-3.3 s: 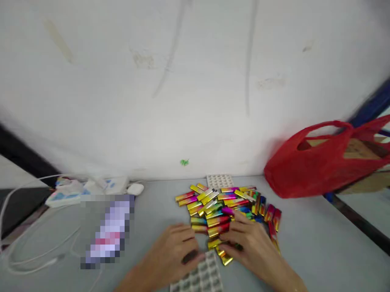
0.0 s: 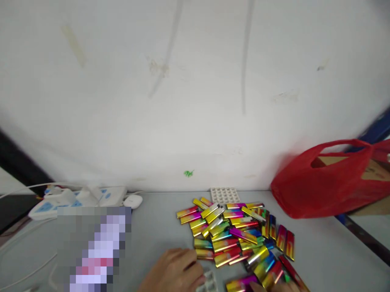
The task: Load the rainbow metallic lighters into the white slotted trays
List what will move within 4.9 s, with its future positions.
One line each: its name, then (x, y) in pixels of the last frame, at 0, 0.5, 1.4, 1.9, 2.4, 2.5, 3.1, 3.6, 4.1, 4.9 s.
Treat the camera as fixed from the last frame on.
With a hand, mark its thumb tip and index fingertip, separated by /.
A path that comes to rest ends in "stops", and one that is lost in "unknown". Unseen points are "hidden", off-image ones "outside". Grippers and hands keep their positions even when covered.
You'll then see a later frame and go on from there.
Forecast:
white slotted tray: (208, 284) (206, 279) (206, 284) (200, 284) (202, 283) (205, 283) (203, 283) (201, 284) outside outside
red and gold lighter: (227, 257) (227, 257) (221, 258) (224, 265) (235, 246) (234, 241) (226, 254) (221, 239) (215, 247) (214, 256)
left hand: (207, 277)/(197, 277) (199, 259)/(201, 253) outside/(197, 285) outside/(201, 279) (198, 291)/(197, 263) (198, 291)/(196, 265) (198, 291)/(184, 278) (199, 288)/(184, 280) (197, 284)/(183, 280) (196, 285)/(187, 282)

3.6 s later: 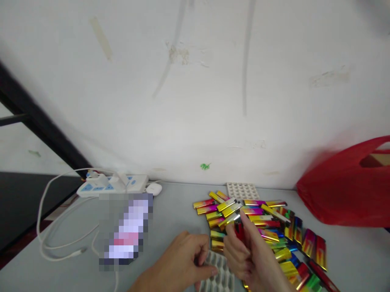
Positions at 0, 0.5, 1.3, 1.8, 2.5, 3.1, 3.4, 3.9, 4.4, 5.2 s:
white slotted tray: (218, 274) (213, 285) (210, 285) (217, 276) (214, 283) (211, 285) (214, 279) (216, 276) (215, 273) (212, 275)
red and gold lighter: (241, 235) (234, 242) (232, 250) (228, 231) (216, 251) (211, 256) (209, 252) (205, 253) (204, 251) (203, 250)
magenta and gold lighter: (268, 234) (268, 234) (268, 234) (268, 234) (268, 234) (268, 234) (268, 234) (262, 234) (254, 214) (235, 250)
left hand: (215, 277)/(201, 267) (213, 273)/(200, 266) (212, 274)/(204, 269) (216, 278)/(215, 257) (222, 285)/(210, 257) (222, 283)/(213, 261) (220, 285)/(213, 256) (217, 277)/(207, 254) (215, 272)/(207, 253) (213, 268)/(206, 252)
right hand: (238, 213)/(241, 251) (231, 225)/(236, 259) (228, 228)/(231, 267) (232, 230)/(222, 229) (211, 255)/(211, 250) (205, 260)/(208, 254) (220, 251)/(217, 228) (252, 231)/(255, 230) (245, 215)/(246, 217) (225, 230)/(235, 264)

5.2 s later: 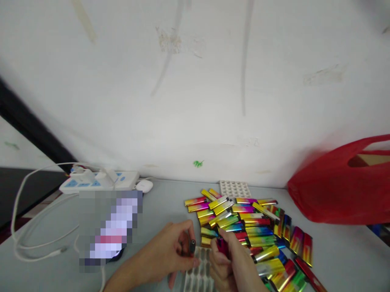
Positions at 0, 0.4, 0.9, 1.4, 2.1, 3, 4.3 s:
red and gold lighter: (192, 248) (192, 248) (192, 249) (192, 248) (191, 251) (184, 252) hidden
magenta and gold lighter: (223, 247) (220, 250) (221, 248) (222, 246) (207, 246) (190, 251) hidden
red and gold lighter: (208, 242) (208, 242) (208, 242) (208, 242) (208, 242) (208, 242) (218, 239)
left hand: (201, 266)/(195, 250) (201, 267)/(194, 251) (201, 265)/(195, 250) (200, 266)/(196, 251) (199, 268)/(193, 254) (186, 268)/(185, 254) unknown

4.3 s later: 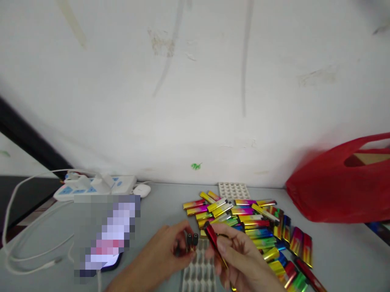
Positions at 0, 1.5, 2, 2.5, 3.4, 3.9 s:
white slotted tray: hidden (197, 284) (196, 278) (198, 276) (203, 275) (202, 274)
red and gold lighter: (217, 246) (223, 260) (224, 260) (226, 253) stops
right hand: (216, 244)/(208, 233) (226, 233)/(231, 286) (226, 235)/(219, 277) (228, 232)/(227, 271) (224, 230)/(227, 268) (225, 232)/(228, 272)

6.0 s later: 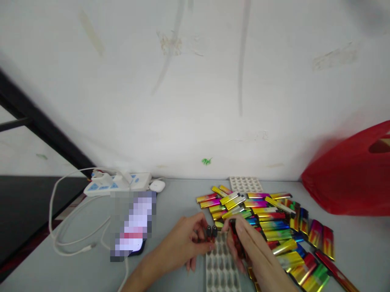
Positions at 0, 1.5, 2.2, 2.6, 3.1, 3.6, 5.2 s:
red and gold lighter: (237, 240) (220, 233) stops
green and gold lighter: hidden (238, 218) (236, 217) (237, 217) (245, 227) (243, 231) (242, 234)
right hand: (233, 224)/(223, 232) (243, 224)/(233, 218) (239, 218)/(232, 214) (241, 212)/(246, 217) (242, 221)/(235, 217) (241, 212)/(240, 242) (239, 216)/(234, 241)

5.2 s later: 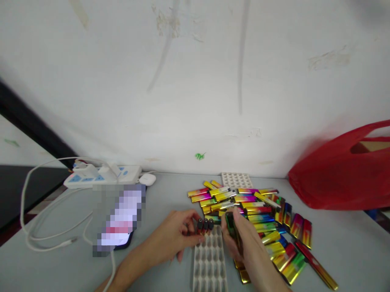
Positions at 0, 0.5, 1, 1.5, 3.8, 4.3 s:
green and gold lighter: (232, 227) (224, 223) (218, 224) stops
red and gold lighter: (197, 192) (197, 192) (197, 192) (197, 192) (193, 194) (241, 206)
left hand: (206, 241)/(202, 233) (207, 240)/(202, 232) (206, 240)/(202, 233) (206, 241)/(202, 232) (190, 202)/(193, 193) (209, 233)/(208, 212)
right hand: (231, 210)/(223, 234) (222, 218)/(218, 220) (217, 224)/(213, 216) (221, 220)/(213, 216) unknown

